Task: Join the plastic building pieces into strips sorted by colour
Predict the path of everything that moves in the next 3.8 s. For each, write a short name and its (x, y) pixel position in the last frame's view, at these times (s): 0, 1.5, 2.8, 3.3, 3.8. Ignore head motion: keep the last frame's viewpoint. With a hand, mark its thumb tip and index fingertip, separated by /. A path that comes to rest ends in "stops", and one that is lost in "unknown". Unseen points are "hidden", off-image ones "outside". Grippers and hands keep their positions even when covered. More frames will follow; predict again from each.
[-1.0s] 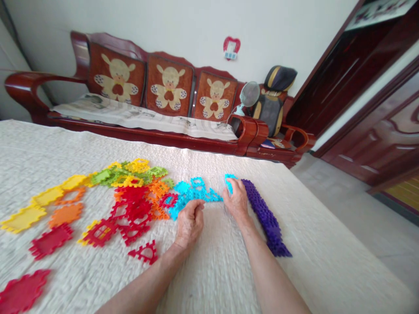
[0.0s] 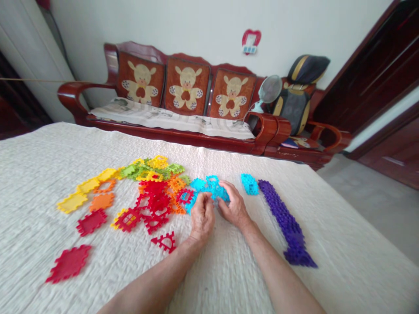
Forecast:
light blue cut-out tile: (223, 194) (248, 208) (253, 188) (254, 191) (254, 191)
left hand: (209, 200)/(211, 197) (212, 204)/(215, 197) (215, 204)/(217, 198) (215, 209)/(223, 210) (204, 239)/(213, 234)
right hand: (220, 198)/(218, 183) (245, 212)/(249, 200) (246, 206)/(246, 193) (243, 223)/(235, 218) (243, 233)/(234, 217)

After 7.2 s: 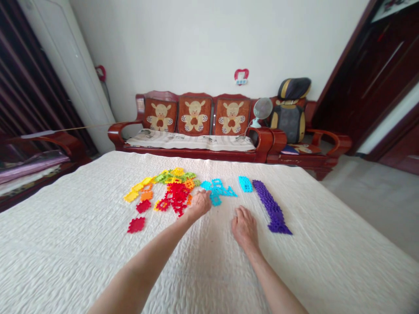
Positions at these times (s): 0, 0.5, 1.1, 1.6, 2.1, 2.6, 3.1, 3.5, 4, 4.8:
light blue four-pane window tile: hidden hidden hidden (231, 198) (231, 198) (231, 198) (231, 198) (231, 198) (232, 198) (240, 203)
right hand: (237, 217)/(236, 209) (237, 217)/(236, 209) (237, 217)/(235, 209) (238, 217)/(236, 209) (238, 218)/(236, 209) (237, 217)/(235, 209) (237, 218)/(234, 210) (239, 218)/(235, 207) (237, 206)/(232, 200) (247, 202)/(240, 198)

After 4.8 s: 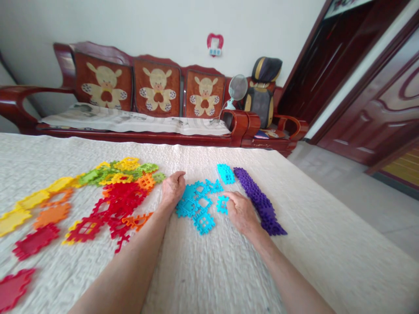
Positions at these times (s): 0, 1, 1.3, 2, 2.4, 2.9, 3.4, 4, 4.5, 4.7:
light blue four-pane window tile: (223, 205) (223, 205) (223, 206) (238, 188) (230, 176) stops
right hand: (231, 200)/(220, 195) (220, 208)/(223, 200) (221, 210)/(221, 199) (234, 191)/(241, 178) (227, 180)/(235, 169) (224, 180)/(232, 170) (218, 187)/(209, 179) (210, 184)/(205, 182) (203, 199)/(194, 189) (201, 188)/(195, 184)

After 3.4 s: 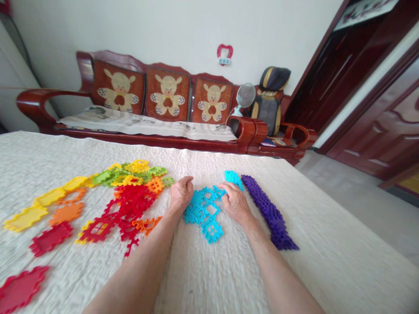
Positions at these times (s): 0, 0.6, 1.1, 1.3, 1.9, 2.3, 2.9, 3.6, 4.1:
light blue tile with open centre: (207, 194) (207, 194) (208, 198) (211, 195) (211, 187) (210, 181) (215, 186) (237, 188) (238, 189)
left hand: (188, 182)/(193, 178) (184, 180)/(189, 174) (185, 180)/(189, 174) (186, 180)/(191, 174) (204, 186)/(205, 182) (203, 186)/(203, 184) (206, 189)/(207, 190) (207, 187)/(206, 184) (205, 187)/(205, 184)
right hand: (226, 194)/(217, 186) (219, 191)/(213, 188) (211, 205)/(202, 195) (210, 194)/(203, 190) (212, 187)/(208, 181) (211, 187)/(210, 184) (215, 186)/(216, 179) (243, 187)/(239, 179) (239, 195)/(240, 187)

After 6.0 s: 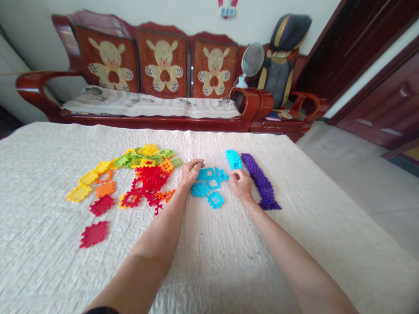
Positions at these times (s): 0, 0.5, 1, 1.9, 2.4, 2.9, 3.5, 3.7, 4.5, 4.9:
light blue four-pane window tile: (215, 200) (216, 196) (230, 189) (235, 165) stops
solid light blue square tile: (203, 174) (203, 174) (203, 174) (203, 174) (203, 174) (203, 174) (202, 178) (202, 175) (216, 164) (219, 167)
left hand: (200, 164)/(203, 162) (202, 163)/(204, 162) (204, 163)/(205, 162) (205, 164)/(205, 163) (205, 164)/(205, 163) (198, 160)/(200, 158) (199, 160)/(201, 159) (199, 160)/(202, 159) (210, 167)/(211, 169) (215, 174)/(215, 174)
right hand: (233, 176)/(231, 176) (217, 203)/(216, 195) (233, 192)/(234, 181) (232, 170)/(238, 159) (235, 170)/(239, 161) (221, 173)/(218, 165) (205, 185)/(203, 178) (206, 180)/(203, 176) (219, 169)/(221, 161) (214, 171)/(221, 160)

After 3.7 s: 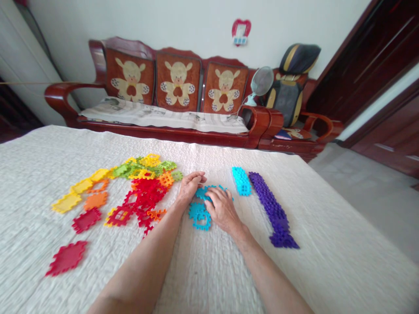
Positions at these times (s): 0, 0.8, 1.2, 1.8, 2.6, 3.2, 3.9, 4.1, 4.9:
solid light blue square tile: (203, 194) (220, 182) (223, 186) (244, 187) stops
light blue tile with arch hole: (202, 221) (202, 221) (202, 221) (202, 221) (202, 221) (199, 221) (214, 206) stops
left hand: (202, 177)/(205, 175) (213, 186)/(214, 187) (218, 195)/(218, 193) (214, 186)/(214, 185) (200, 173)/(201, 172) stops
right hand: (207, 199)/(204, 195) (223, 189)/(226, 179) (218, 190)/(226, 178) (241, 190)/(249, 182) (224, 202)/(219, 193) (202, 233)/(198, 213) (216, 211)/(216, 191) (213, 211)/(215, 194) (213, 217)/(208, 200)

